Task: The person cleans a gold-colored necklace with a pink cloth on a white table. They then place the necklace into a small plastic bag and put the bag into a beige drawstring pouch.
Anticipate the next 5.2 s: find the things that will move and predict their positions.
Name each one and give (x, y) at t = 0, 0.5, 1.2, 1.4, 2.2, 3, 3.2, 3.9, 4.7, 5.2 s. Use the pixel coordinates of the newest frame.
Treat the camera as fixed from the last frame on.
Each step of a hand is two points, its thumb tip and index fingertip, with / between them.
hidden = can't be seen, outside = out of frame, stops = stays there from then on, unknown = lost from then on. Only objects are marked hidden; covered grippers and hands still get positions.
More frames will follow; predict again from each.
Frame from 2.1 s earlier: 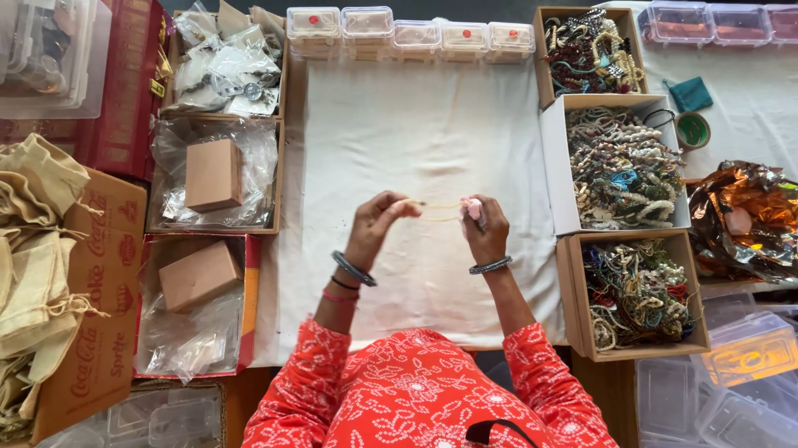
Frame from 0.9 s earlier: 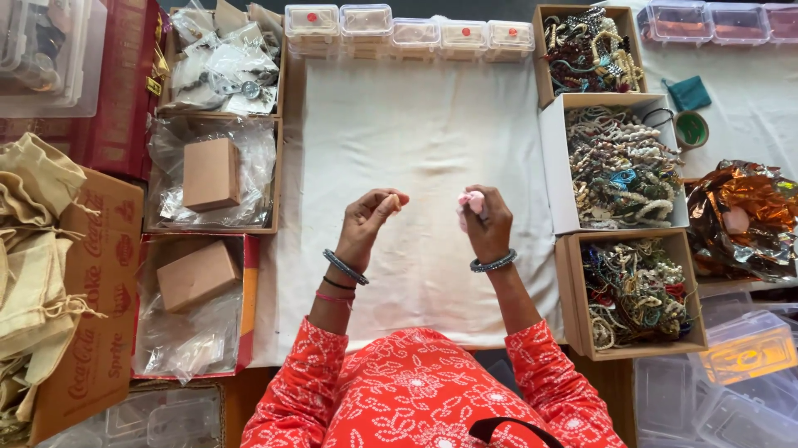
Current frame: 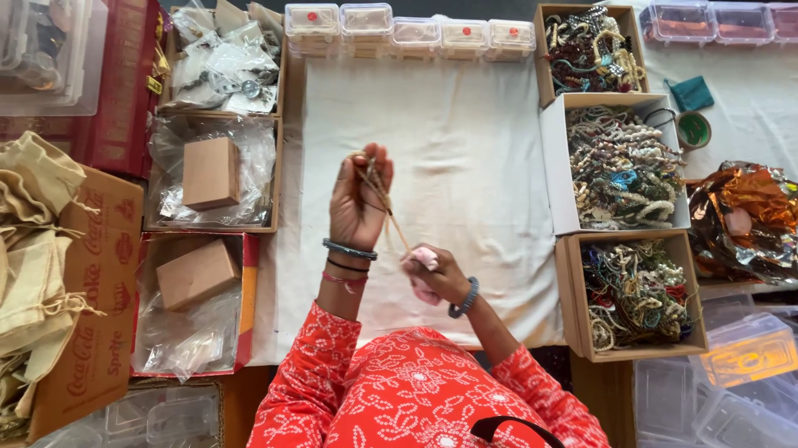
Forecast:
gold-colored bead necklace: (383, 203) (423, 218) (432, 201) (421, 217) (395, 225) (409, 212) (411, 215) (418, 228) hidden hidden
pink cloth: (424, 274) (464, 239) (401, 242) (432, 196) (453, 234) (394, 248) (409, 215) (454, 199) (415, 228) (397, 234)
left hand: (344, 161)/(358, 160) (363, 190)/(380, 188) (400, 198)/(434, 184) (400, 204)/(429, 190) (376, 199)/(393, 221) (384, 202)/(407, 183) (394, 219)/(406, 213) (392, 203)/(425, 190) (415, 208)/(427, 190) (399, 210)/(423, 189)
right hand: (407, 266)/(407, 266) (462, 216)/(462, 208) (401, 241)/(407, 209) (417, 208)/(425, 178) (470, 218)/(459, 209) (393, 245)/(394, 216) (398, 222)/(399, 198) (450, 183)/(451, 170) (412, 238)/(413, 214) (396, 241)/(391, 220)

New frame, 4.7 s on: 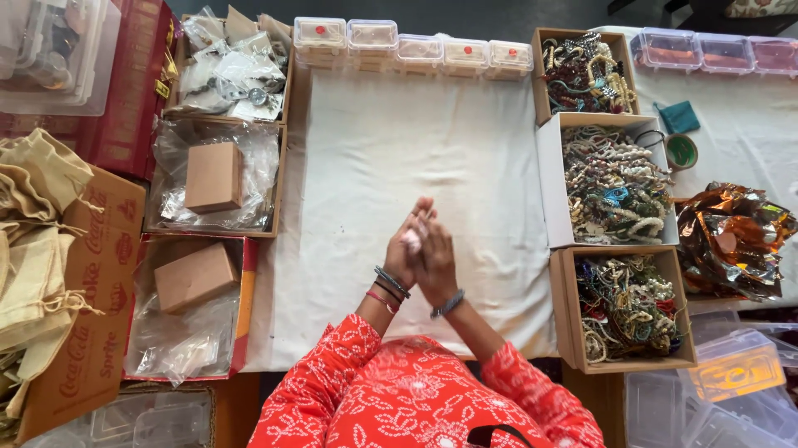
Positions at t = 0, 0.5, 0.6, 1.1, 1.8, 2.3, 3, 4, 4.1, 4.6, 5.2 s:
gold-colored bead necklace: hidden hidden hidden hidden (399, 247) (401, 237) (404, 226) (403, 233) (401, 232) (394, 225) (404, 233)
pink cloth: (413, 236) (395, 242) (409, 220) (406, 214) (457, 247) (408, 234) (436, 231) (405, 209) (393, 222) (384, 255) (500, 243)
left hand: (413, 217)/(425, 199) (397, 218)/(421, 198) (402, 217)/(426, 208) (403, 218)/(422, 206) (374, 215)/(406, 201) (390, 208)/(413, 193) (387, 205)/(411, 198) (394, 216)/(406, 205) (389, 210)/(405, 191) (374, 206)/(390, 188) (388, 208)/(408, 189)
right hand: (410, 247)/(411, 222) (394, 249)/(390, 228) (411, 231)/(404, 206) (406, 219)/(403, 201) (477, 227)/(467, 218) (406, 243)/(418, 217) (451, 220)/(447, 207) (407, 219)/(407, 197) (399, 235)/(395, 214) (390, 264)/(377, 244) (435, 233)/(436, 223)

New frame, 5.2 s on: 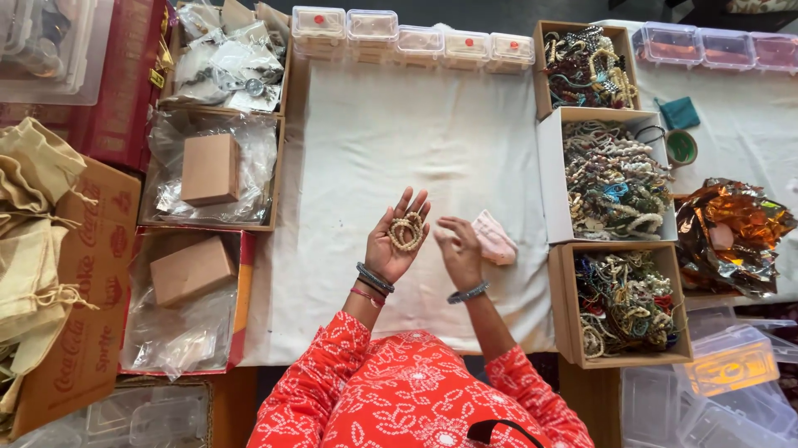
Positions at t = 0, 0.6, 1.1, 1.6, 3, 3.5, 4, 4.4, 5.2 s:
gold-colored bead necklace: (405, 231) (413, 231) (434, 232) (439, 235) (435, 233) (425, 231) (427, 228) (432, 231) (432, 238)
left hand: (390, 206)/(410, 188) (389, 203)/(388, 187) (413, 213)/(440, 222) (397, 216)/(412, 232) (429, 235)/(438, 235) (403, 214)/(426, 211) (401, 213)/(422, 207) (423, 225)/(434, 222) (420, 226)/(431, 227)
right hand: (437, 232)/(438, 222) (429, 226)/(429, 223) (448, 221)/(442, 216) (466, 219)/(466, 217) (437, 230)/(437, 223) (440, 246)/(435, 236) (446, 243)/(440, 234) (443, 236)/(443, 227) (447, 239)/(446, 228)

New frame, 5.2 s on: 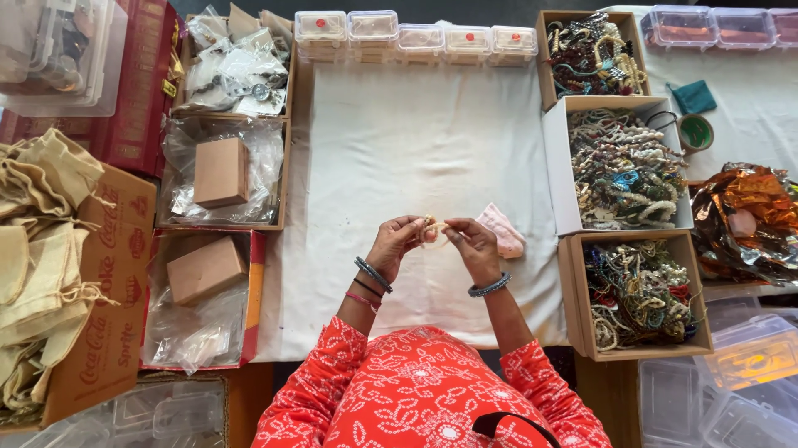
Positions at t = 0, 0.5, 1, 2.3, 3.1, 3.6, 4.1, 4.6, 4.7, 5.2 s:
left hand: (419, 220)/(431, 221) (435, 239)/(437, 244) (416, 218)/(426, 220) (441, 238)/(437, 225) (434, 238)/(436, 232) (433, 235)/(431, 225) (428, 232)/(432, 227) (439, 241)/(432, 220) (438, 241)/(431, 219) (435, 241)/(425, 220)
right hand: (448, 232)/(446, 221) (448, 227)/(446, 217) (443, 245)/(442, 239) (448, 230)/(441, 217) (443, 235)/(438, 220) (440, 237)/(435, 226) (447, 225)/(444, 216) (442, 232)/(439, 223) stops

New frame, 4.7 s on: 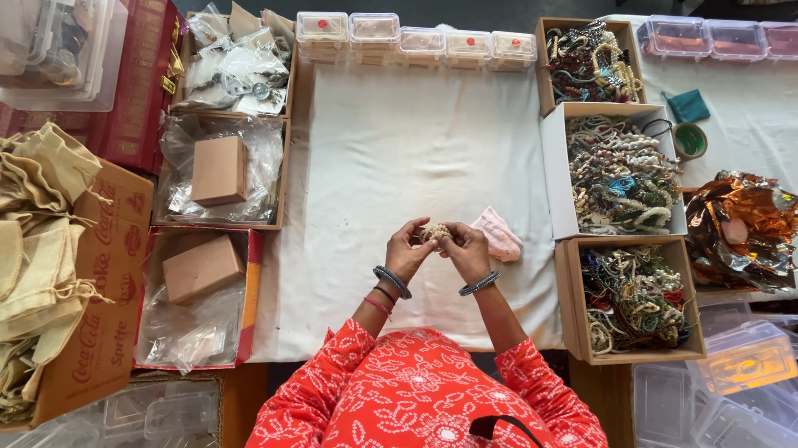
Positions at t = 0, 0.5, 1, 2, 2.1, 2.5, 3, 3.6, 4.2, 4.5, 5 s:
gold-colored bead necklace: (435, 231) (430, 235) (425, 234) (414, 202) (415, 203) (414, 207) (414, 204) (407, 201) stops
left hand: (437, 241)/(429, 219) (433, 241)/(423, 220) (423, 238)/(414, 215) (410, 205)/(407, 198) (408, 205)/(405, 195) (410, 221)/(406, 198) (401, 221)/(393, 197) (318, 281)/(312, 268) (176, 327)/(174, 320) (184, 329)/(176, 319) (175, 327)/(167, 315)
right hand: (441, 234)/(439, 225) (441, 237)/(437, 224) (431, 238)/(431, 227) (417, 204)/(423, 200) (422, 204)/(429, 198) (424, 209)/(426, 205) (423, 207)/(427, 196) (434, 224)/(440, 208) (448, 218)/(453, 205) stops

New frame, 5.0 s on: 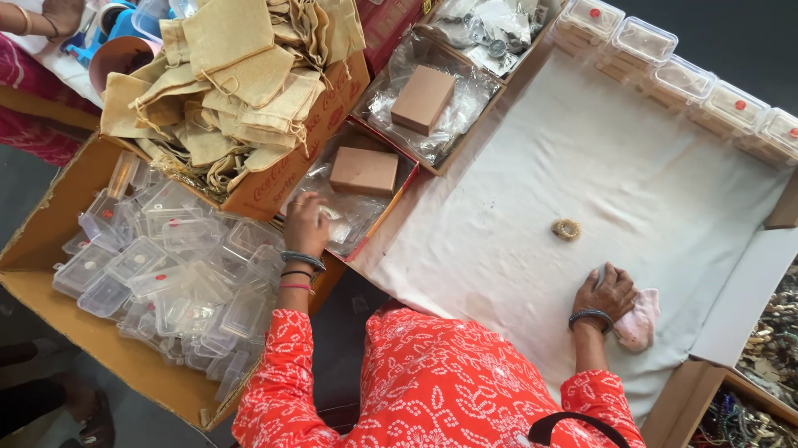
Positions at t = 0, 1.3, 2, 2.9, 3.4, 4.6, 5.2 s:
small clear plastic bag: hidden (330, 219) (505, 223) (558, 243) (559, 246) (562, 259) (559, 255)
left hand: (323, 215)/(324, 203) (323, 204)/(322, 200) (493, 214)/(496, 213) (544, 249)/(536, 225) (552, 261)/(543, 230) (565, 257)/(559, 257) (555, 260)/(555, 262)
right hand: (594, 272)/(605, 266) (594, 273)/(606, 264) (539, 248)/(539, 237) (564, 260)/(566, 260) (567, 266)/(571, 264) (566, 265)/(570, 260) (560, 268)/(563, 264)

